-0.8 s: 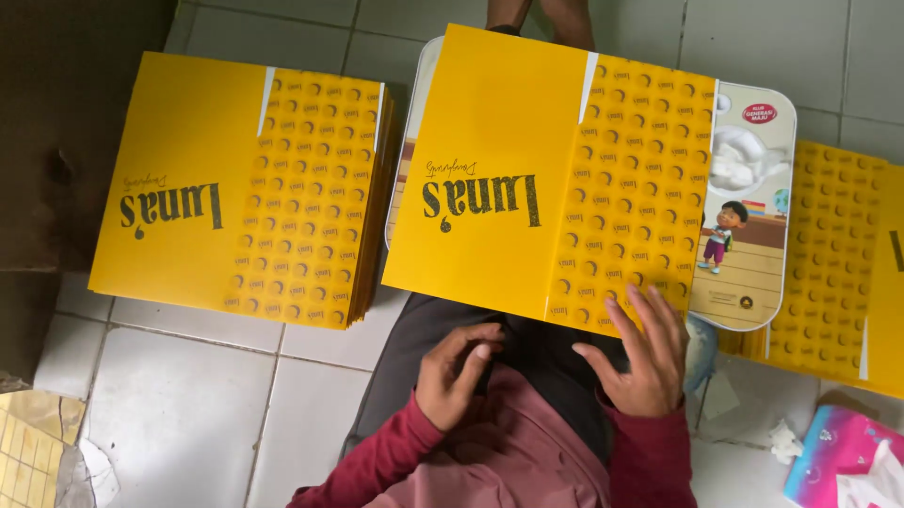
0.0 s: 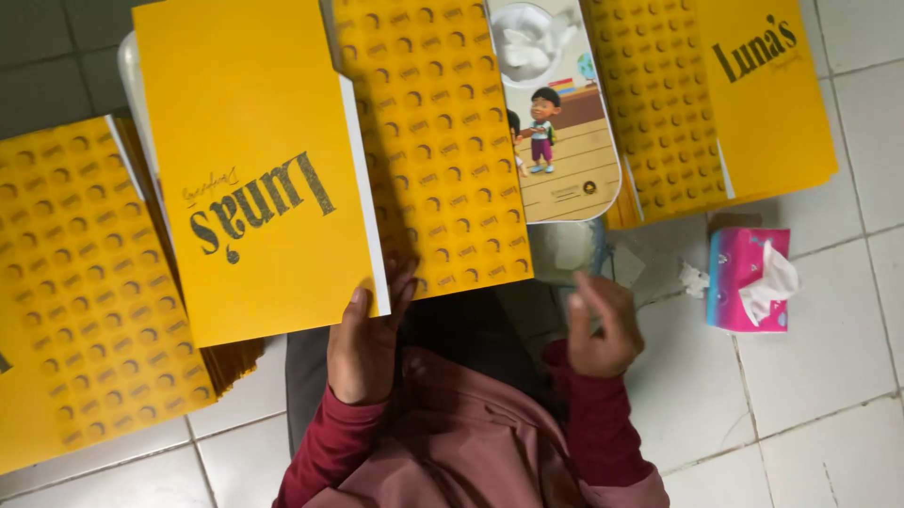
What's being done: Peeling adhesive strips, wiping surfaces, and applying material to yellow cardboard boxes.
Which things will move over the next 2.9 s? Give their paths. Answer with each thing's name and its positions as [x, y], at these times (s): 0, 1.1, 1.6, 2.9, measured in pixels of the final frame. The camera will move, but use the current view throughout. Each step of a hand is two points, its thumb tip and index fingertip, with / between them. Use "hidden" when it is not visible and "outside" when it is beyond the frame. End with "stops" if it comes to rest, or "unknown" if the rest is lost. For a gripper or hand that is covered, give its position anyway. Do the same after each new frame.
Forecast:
thin glue applicator stick: hidden hidden [669, 250] [592, 230]
left hand: [361, 292]/[392, 263] [355, 285]/[374, 257] [348, 287]/[373, 269] [341, 296]/[363, 268]
right hand: [576, 295]/[579, 278] [674, 272]/[657, 279] [685, 272]/[691, 278] [613, 233]/[619, 233]

